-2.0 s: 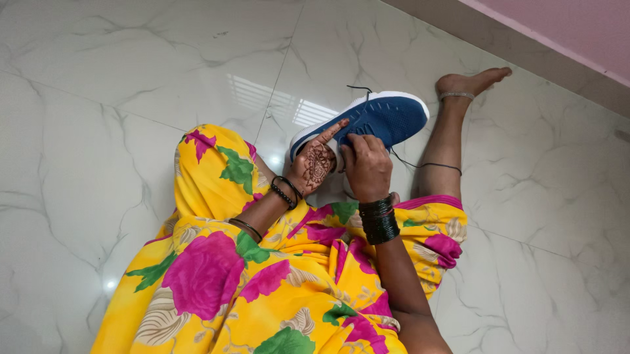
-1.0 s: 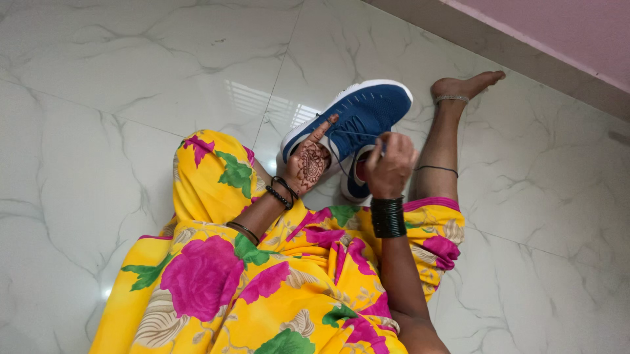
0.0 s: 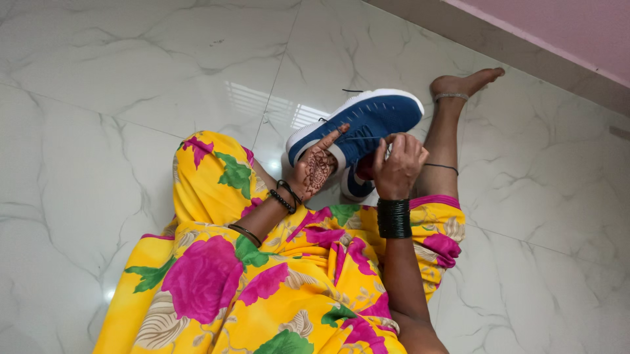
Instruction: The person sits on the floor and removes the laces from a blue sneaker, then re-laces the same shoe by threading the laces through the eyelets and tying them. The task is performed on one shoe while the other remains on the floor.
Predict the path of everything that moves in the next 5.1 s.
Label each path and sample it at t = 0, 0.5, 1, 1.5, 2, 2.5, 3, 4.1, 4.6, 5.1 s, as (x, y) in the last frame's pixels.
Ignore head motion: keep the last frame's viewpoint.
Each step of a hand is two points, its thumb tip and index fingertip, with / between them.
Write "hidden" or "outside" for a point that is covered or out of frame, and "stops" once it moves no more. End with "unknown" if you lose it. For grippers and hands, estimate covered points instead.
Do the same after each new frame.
blue sneaker with white sole: (357, 126) (347, 112) (351, 119) (358, 127) (351, 120) (356, 122) (346, 119) (352, 119) (351, 122) (358, 125)
dark blue shoelace: (364, 137) (353, 126) (351, 131) (357, 134) (353, 129) (354, 131) (361, 134) (382, 162) (353, 132) (359, 133)
left hand: (327, 146)/(346, 128) (309, 138)/(323, 120) (311, 138)/(330, 118) (322, 146)/(341, 127) (317, 144)/(334, 124) (321, 146)/(337, 128) (314, 139)/(333, 120) (311, 136)/(331, 119) (314, 141)/(332, 116) (321, 145)/(342, 124)
right hand: (382, 141)/(388, 141) (430, 161)/(436, 163) (356, 144)/(358, 139) (353, 146)/(358, 146) (350, 142)/(357, 134) (350, 141)/(354, 136) (411, 147)/(417, 146) (450, 147)/(463, 144) (350, 147)/(356, 142) (377, 124)/(373, 121)

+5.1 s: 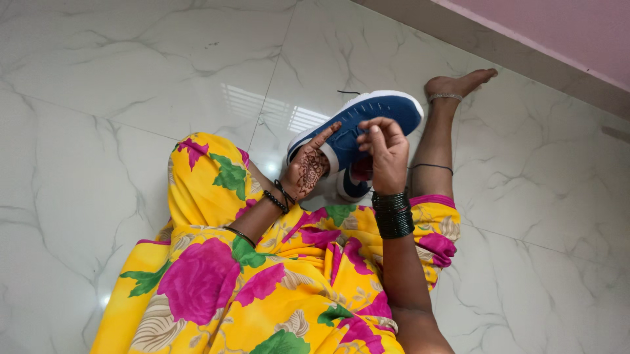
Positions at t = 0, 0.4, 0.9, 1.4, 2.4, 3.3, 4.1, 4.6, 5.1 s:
blue sneaker with white sole: (354, 126) (350, 126) (349, 126) (345, 125) (348, 124) (349, 121) (348, 121) (343, 123) (338, 115)
dark blue shoelace: (355, 134) (354, 134) (357, 132) (353, 130) (349, 131) (347, 132) (348, 130) (338, 127) (348, 121)
left hand: (318, 146)/(338, 125) (319, 148)/(336, 121) (317, 145)/(332, 123) (314, 144)/(332, 122) (305, 149)/(322, 129) (309, 146)/(329, 118) (312, 142)/(333, 122) (307, 148)/(327, 126) (305, 143)/(323, 118)
right hand: (373, 125)/(368, 122) (352, 148)/(354, 143) (378, 131)/(382, 115) (388, 129)/(389, 120) (364, 144)/(378, 116) (355, 151)/(357, 146) (359, 141)/(359, 134) (341, 131)/(343, 127) (377, 131)/(387, 123)

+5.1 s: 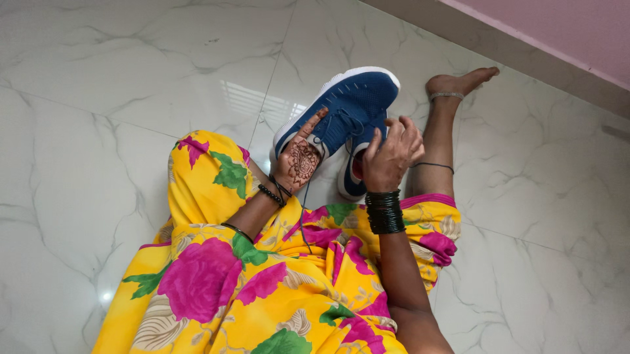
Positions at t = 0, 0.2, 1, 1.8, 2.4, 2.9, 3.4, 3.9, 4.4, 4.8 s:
blue sneaker with white sole: (339, 115) (339, 118) (338, 121) (344, 125) (346, 129) (344, 121) (345, 128) (350, 132) stops
dark blue shoelace: (348, 121) (336, 128) (346, 126) (369, 129) (349, 133) (355, 140) (350, 134) (356, 134) (355, 131) (356, 137)
left hand: (305, 143)/(323, 118) (311, 144)/(328, 118) (314, 149)/(325, 119) (313, 142)/(331, 121) (316, 149)/(336, 127) (306, 136)/(327, 118) (316, 147)/(330, 121) (315, 149)/(334, 124) (315, 148)/(333, 124) (311, 157)/(335, 126)
right hand: (377, 131)/(387, 123) (346, 130)/(348, 117) (385, 128)/(388, 126) (431, 138)/(434, 138) (353, 133)/(354, 129) (394, 155)/(385, 156) (355, 145)/(359, 144) (383, 126)/(384, 120) (387, 125)/(388, 117) (362, 140)/(364, 139)

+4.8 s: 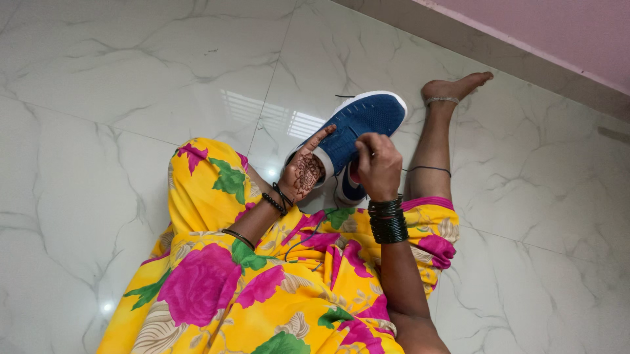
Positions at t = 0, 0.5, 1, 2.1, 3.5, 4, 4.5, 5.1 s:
blue sneaker with white sole: (348, 133) (346, 129) (344, 130) (345, 129) (348, 137) (345, 132) (336, 122) (328, 126)
dark blue shoelace: (352, 137) (360, 121) (386, 109) (350, 124) (323, 177) (320, 188) (319, 182) (322, 180)
left hand: (308, 157)/(331, 126) (312, 148)/(328, 125) (313, 150)/(327, 125) (308, 143)/(325, 122) (306, 155)/(332, 123) (317, 155)/(334, 115) (311, 149)/(319, 117) (307, 146)/(317, 117)
right hand: (359, 140)/(360, 138) (356, 146)/(364, 143) (410, 108)/(409, 107) (353, 143)/(355, 141) (370, 160)/(365, 149) (333, 153)/(337, 143) (334, 154)/(348, 150) (354, 151)/(348, 157)

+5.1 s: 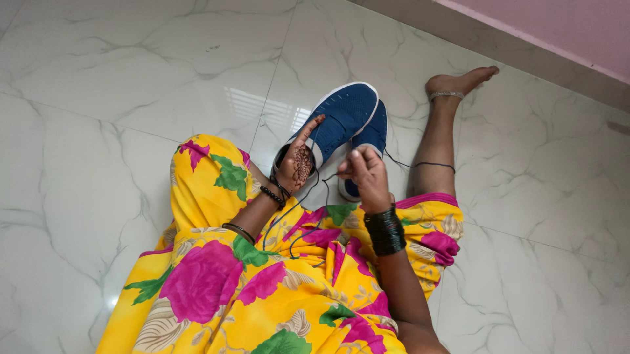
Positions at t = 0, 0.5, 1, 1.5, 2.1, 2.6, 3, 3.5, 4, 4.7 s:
blue sneaker with white sole: (330, 126) (318, 124) (305, 126) (313, 126) (343, 119) (344, 119) (348, 126) (349, 126) (355, 143) (351, 145)
dark blue shoelace: (323, 180) (408, 143) (389, 157) (338, 129) (360, 123) (375, 159) (362, 149) (354, 144) (358, 142) (361, 145)
left hand: (309, 145)/(319, 116) (304, 138)/(311, 116) (296, 133)/(299, 113) (300, 126)/(304, 109) (312, 137)/(326, 117) (314, 140)/(330, 116) (320, 143)/(333, 120) (318, 140)/(334, 122) (318, 155)/(349, 135) (328, 152)/(349, 135)
right hand: (355, 151)/(350, 157) (521, 165)/(496, 172) (471, 160)/(475, 151) (348, 143)/(348, 136) (376, 129)/(379, 131) (444, 147)/(452, 133) (398, 143)/(395, 137) (373, 149)/(367, 141) (363, 140)/(362, 133) (368, 146)/(366, 139)

